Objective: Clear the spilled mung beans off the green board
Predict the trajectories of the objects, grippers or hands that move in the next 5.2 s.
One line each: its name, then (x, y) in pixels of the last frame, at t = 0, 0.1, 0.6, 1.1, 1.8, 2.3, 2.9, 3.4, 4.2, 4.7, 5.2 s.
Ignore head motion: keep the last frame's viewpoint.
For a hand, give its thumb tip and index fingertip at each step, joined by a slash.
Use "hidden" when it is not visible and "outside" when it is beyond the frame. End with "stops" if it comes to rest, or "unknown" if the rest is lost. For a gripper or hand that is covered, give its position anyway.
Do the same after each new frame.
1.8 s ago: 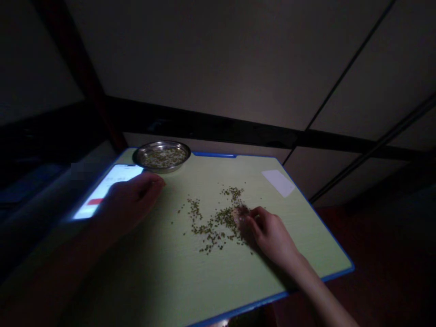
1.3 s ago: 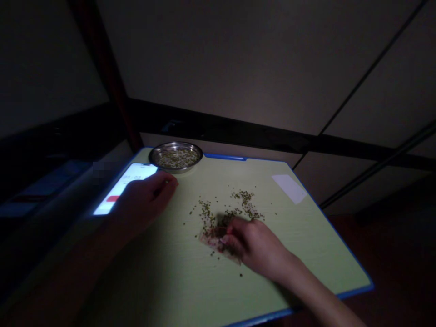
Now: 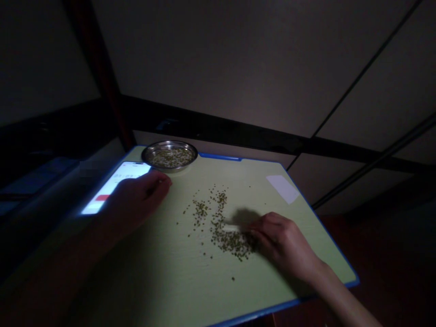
clear pink plastic protractor: (240, 228) (246, 228) (240, 224) (235, 247) (241, 225) (253, 230) (221, 268) (236, 304) (242, 289) (276, 250) (270, 213)
spilled mung beans: (221, 227) (223, 230) (217, 226) (217, 220) (220, 212) stops
right hand: (255, 233)/(245, 234) (263, 232)/(255, 235) (246, 219)/(244, 225) (241, 242)/(238, 248) (249, 225)/(248, 232) (261, 236)/(259, 241) (231, 268)/(225, 277) (254, 296)/(233, 311) (257, 285)/(245, 293) (290, 258)/(280, 257) (277, 213)/(275, 213)

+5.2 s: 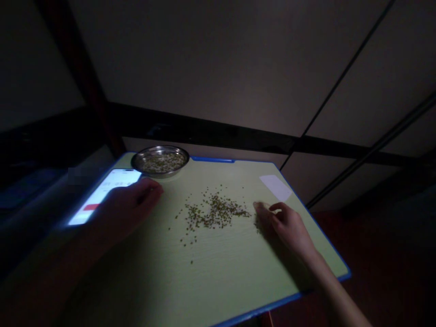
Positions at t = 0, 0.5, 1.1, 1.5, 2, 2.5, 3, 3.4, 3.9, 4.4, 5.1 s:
clear pink plastic protractor: (264, 213) (230, 189) (217, 230) (222, 251) (230, 206) (221, 258) (217, 216) (184, 275) (206, 295) (264, 236) (245, 286)
spilled mung beans: (215, 213) (209, 216) (203, 232) (206, 243) (216, 229) (213, 220) (210, 217) (212, 214) stops
right hand: (270, 212)/(269, 212) (237, 196)/(234, 196) (229, 232)/(224, 233) (233, 247)/(225, 253) (236, 206)/(233, 211) (231, 250)/(220, 254) (227, 215)/(222, 221) (202, 264)/(190, 277) (219, 278)/(212, 294) (274, 236)/(271, 242) (254, 278)/(246, 282)

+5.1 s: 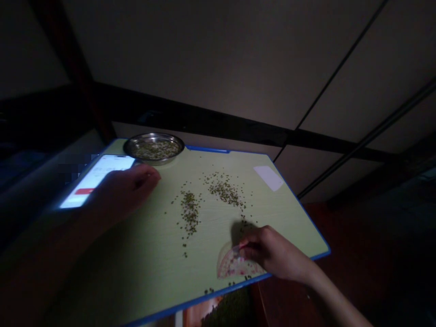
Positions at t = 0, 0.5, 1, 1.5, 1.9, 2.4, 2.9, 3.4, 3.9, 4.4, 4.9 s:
clear pink plastic protractor: (237, 263) (229, 262) (231, 277) (258, 210) (248, 211) (241, 230) (237, 231) (241, 235) (244, 241) (224, 240) (208, 240)
right hand: (245, 256)/(238, 259) (240, 258)/(232, 263) (245, 266)/(238, 271) (269, 212)/(266, 213) (259, 212)/(257, 217) (252, 228)/(251, 234) (246, 227)/(245, 235) (248, 234)/(250, 241) (250, 238)/(251, 246) (235, 238)/(234, 246) (220, 235)/(219, 243)

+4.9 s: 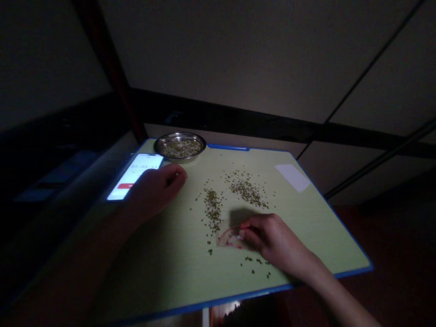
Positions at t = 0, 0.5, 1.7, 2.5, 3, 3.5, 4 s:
clear pink plastic protractor: (232, 238) (228, 244) (196, 269) (207, 274) (267, 234) (251, 247) (256, 273)
right hand: (244, 235)/(243, 242) (241, 241)/(237, 248) (214, 266)/(201, 285) (226, 265)/(220, 286) (277, 235)/(272, 241) (262, 243)/(259, 250) (264, 263)/(256, 269)

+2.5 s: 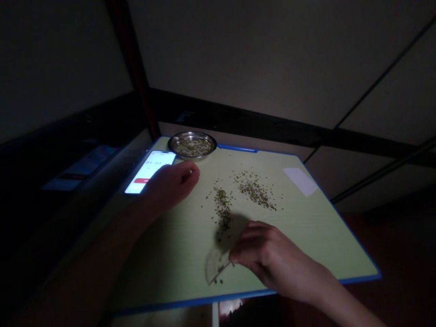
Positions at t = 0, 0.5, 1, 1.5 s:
clear pink plastic protractor: (220, 268) (277, 234) (260, 247) (265, 272)
right hand: (238, 261)/(232, 281) (288, 236)/(282, 242) (271, 243)/(267, 250) (273, 263)/(264, 268)

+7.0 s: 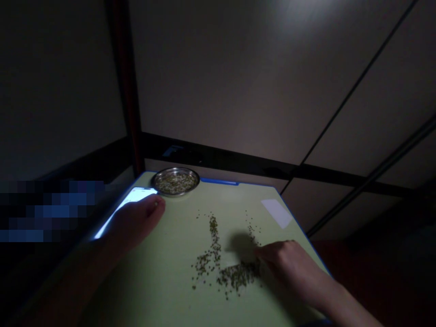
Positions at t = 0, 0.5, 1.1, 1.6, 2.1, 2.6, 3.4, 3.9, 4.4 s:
clear pink plastic protractor: (229, 254) (231, 268) (240, 191) (234, 225) (268, 240) (299, 242) (282, 275) (269, 288) (261, 289)
spilled mung beans: (216, 252) (215, 257) (228, 234) (219, 243) (225, 254) stops
smartphone with lit screen: (126, 211) (126, 211) (126, 211) (126, 211) (126, 211) (138, 204) (139, 209) stops

